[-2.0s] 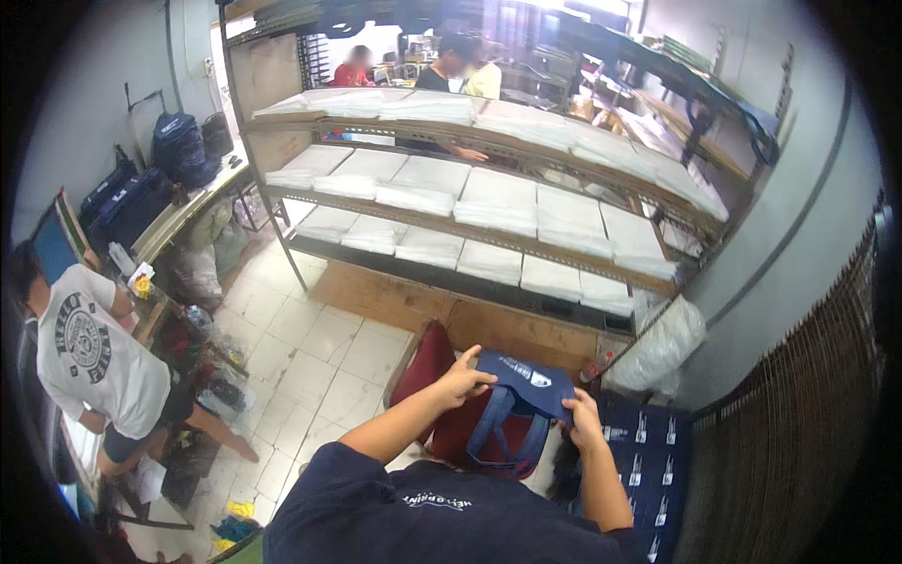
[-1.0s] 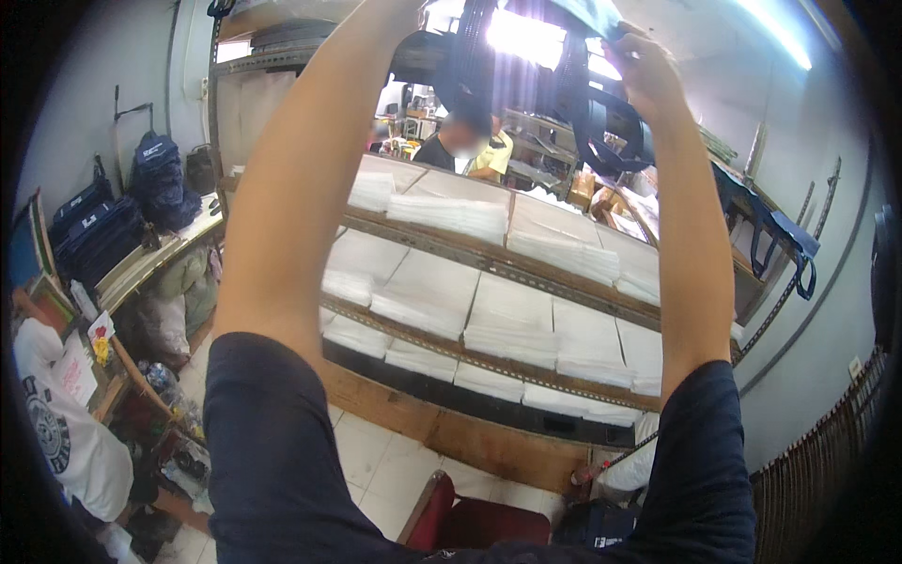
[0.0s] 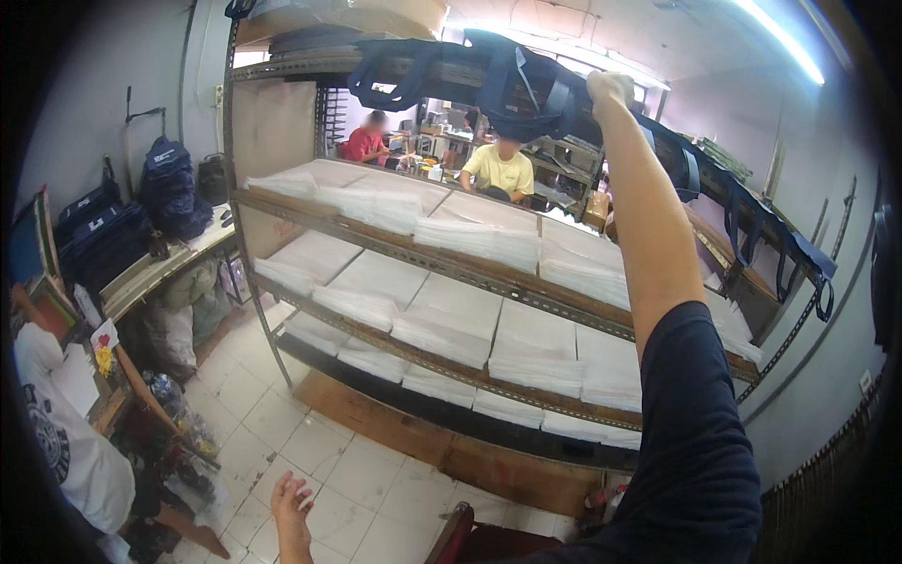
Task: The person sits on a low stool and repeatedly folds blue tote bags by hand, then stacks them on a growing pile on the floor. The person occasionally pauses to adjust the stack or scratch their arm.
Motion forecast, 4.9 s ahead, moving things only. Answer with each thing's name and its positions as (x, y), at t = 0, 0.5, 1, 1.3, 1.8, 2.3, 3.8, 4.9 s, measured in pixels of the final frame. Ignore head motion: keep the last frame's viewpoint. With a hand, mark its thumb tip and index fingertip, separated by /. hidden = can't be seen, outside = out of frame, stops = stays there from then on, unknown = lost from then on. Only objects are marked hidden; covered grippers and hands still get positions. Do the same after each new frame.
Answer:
navy tote bag with white logo: (528, 78) (509, 67) (515, 70) (501, 73) stops
left hand: (293, 483)/(290, 473) (327, 511)/(327, 506) (316, 535)/(316, 529) (327, 526)/(327, 518) (502, 534)/(499, 525) outside unknown
right hand: (592, 74)/(601, 80) (536, 75)/(529, 53) (537, 61)/(534, 46) (508, 393)/(497, 380) unknown

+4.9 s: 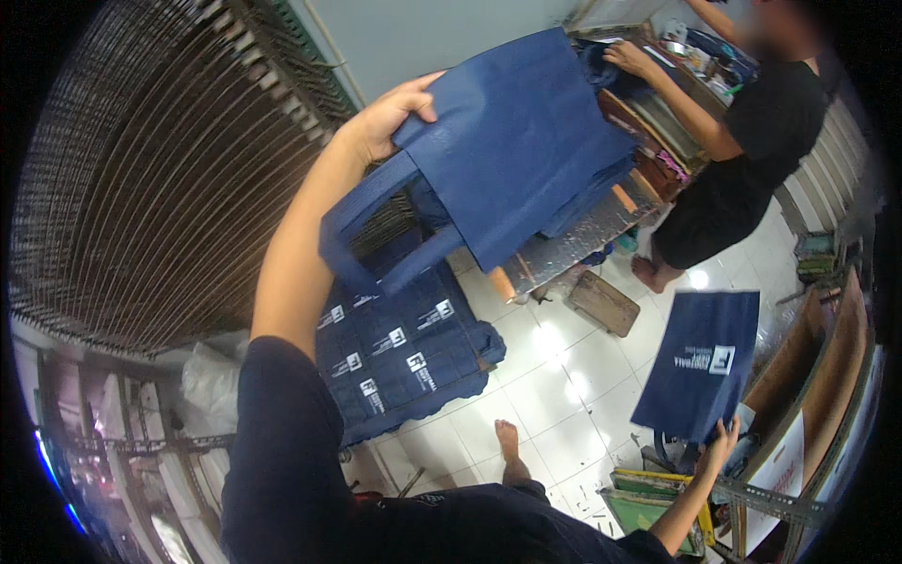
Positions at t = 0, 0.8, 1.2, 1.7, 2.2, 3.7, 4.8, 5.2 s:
navy tote bag with white logo: (700, 362) (553, 433) (283, 506) (296, 549) hidden hidden hidden hidden
plain navy tote bag: (510, 148) (475, 94) stops
navy tote bag with white logo: (542, 155) (542, 155) hidden hidden hidden hidden (547, 158) (510, 160)
left hand: (432, 122)/(467, 89) (458, 431)/(488, 438) (296, 531)/(324, 509) outside/(304, 563) unknown
right hand: (720, 422)/(730, 411) (573, 468)/(570, 405) (280, 526)/(250, 478) (279, 528)/(274, 517) unknown

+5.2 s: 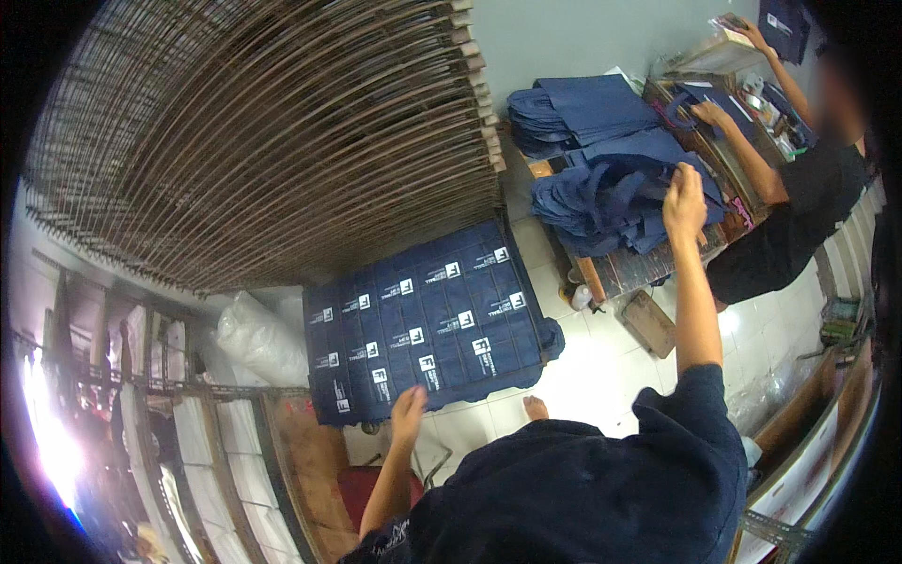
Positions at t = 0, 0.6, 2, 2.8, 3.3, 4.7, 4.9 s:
navy tote bag with white logo: (641, 183) (486, 376) hidden (75, 462) hidden hidden hidden
navy tote bag with white logo: hidden (558, 275) hidden hidden hidden (578, 248) (466, 346)
left hand: (419, 391)/(419, 388) (427, 384)/(424, 358) unknown
right hand: (677, 175)/(680, 164) (540, 362)/(533, 372) unknown

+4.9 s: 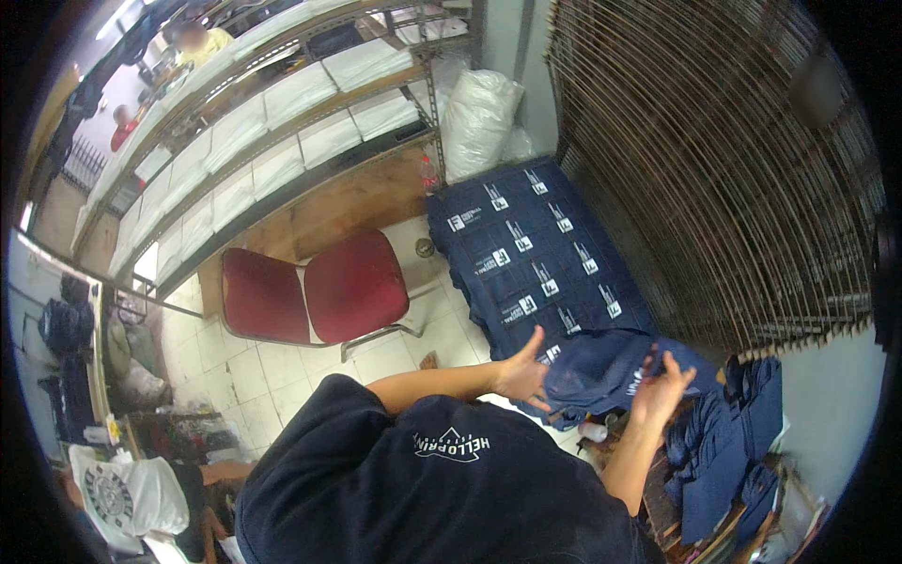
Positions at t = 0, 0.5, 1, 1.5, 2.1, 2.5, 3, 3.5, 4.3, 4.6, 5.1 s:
navy tote bag with white logo: (620, 369) (507, 205) (475, 140) outside outside outside hidden hidden hidden hidden hidden
red padded chair: (335, 289) (335, 289) (335, 289) (335, 289) (335, 289) (335, 289) (335, 289) (352, 306) (428, 379) (464, 378) (485, 384)
left hand: (534, 325)/(565, 376) (446, 227)/(438, 216) (436, 146)/(433, 122) outside outside outside (369, 224)/(357, 213) (341, 286)/(327, 272) (373, 341)/(368, 327) (416, 334)/(416, 320) (468, 348)/(475, 332)
right hand: (669, 355)/(687, 350) (544, 226)/(559, 191) (518, 142)/(516, 123) outside outside outside (465, 142)/(473, 133) (528, 379)/(537, 378) (421, 409)/(438, 400) (452, 416)/(468, 408) (480, 410)/(494, 398)

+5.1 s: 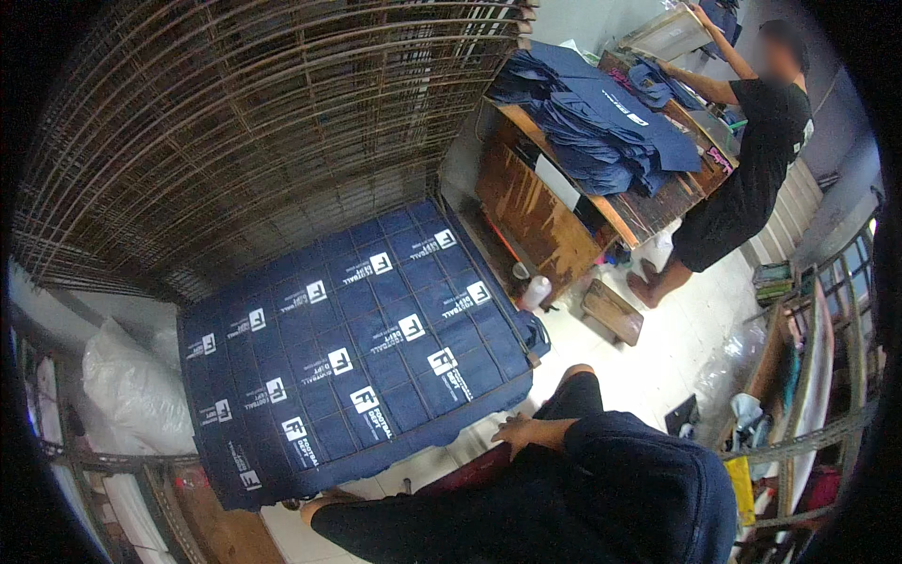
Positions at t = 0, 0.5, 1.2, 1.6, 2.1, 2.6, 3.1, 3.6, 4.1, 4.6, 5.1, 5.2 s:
navy tote bag with white logo: (623, 113) (615, 108) (602, 106) (596, 101) (620, 79) (516, 345) (212, 389) (193, 346) (199, 356) stops
left hand: (423, 486)/(398, 471) (444, 483)/(417, 470) (458, 495)/(435, 488) (461, 496)/(441, 489) outside/(430, 562) (396, 492)/(481, 455) (187, 455)/(179, 436) (237, 450)/(215, 466) (267, 423)/(243, 424) (270, 421)/(252, 417) (273, 430)/(259, 418) (275, 429)/(263, 419)
right hand: (510, 460)/(490, 439) (651, 136)/(650, 120) (640, 109)/(639, 119) (641, 117)/(641, 117) (677, 55)/(677, 52) (589, 332)/(561, 240) (227, 367)/(216, 323) (229, 376)/(229, 350) (232, 375)/(229, 347) (230, 376)/(231, 354) (251, 383)/(251, 360) (278, 369)/(279, 347)

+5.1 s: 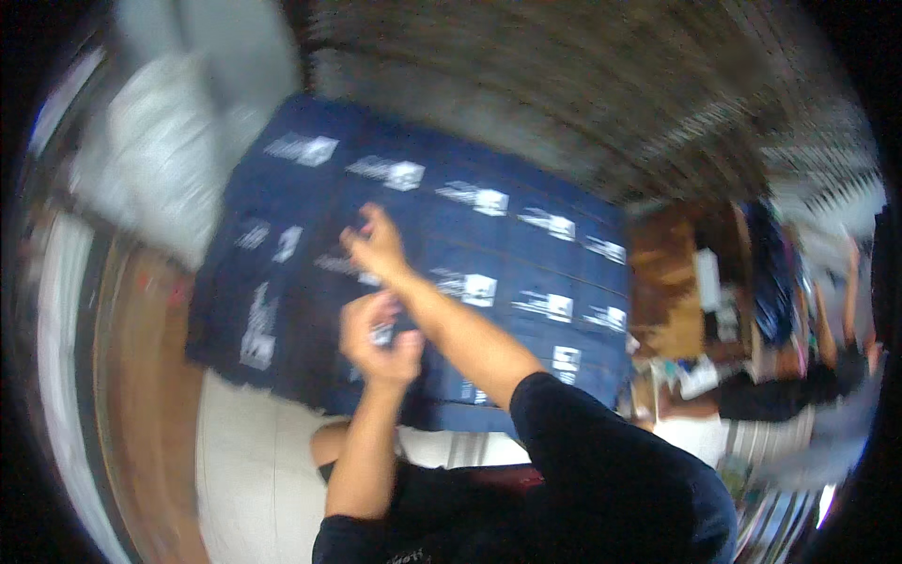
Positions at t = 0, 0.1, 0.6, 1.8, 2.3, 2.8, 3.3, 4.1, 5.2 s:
red padded chair: (505, 478) (505, 478) (505, 478) (520, 476) (538, 460) (526, 458) stops
left hand: (418, 330)/(388, 296) (413, 327)/(387, 298) (534, 437)/(532, 425) (511, 487)/(486, 463) (532, 472)/(504, 449) (554, 480)/(534, 454) (479, 563)/(488, 547) outside (529, 477)/(514, 466)
right hand: (353, 233)/(370, 208) (420, 246)/(432, 222) (781, 341)/(786, 342) (788, 334)/(786, 330) (792, 316)/(787, 314) (753, 374)/(758, 361) (605, 498)/(604, 495) (593, 483)/(590, 478) (777, 266)/(784, 264)

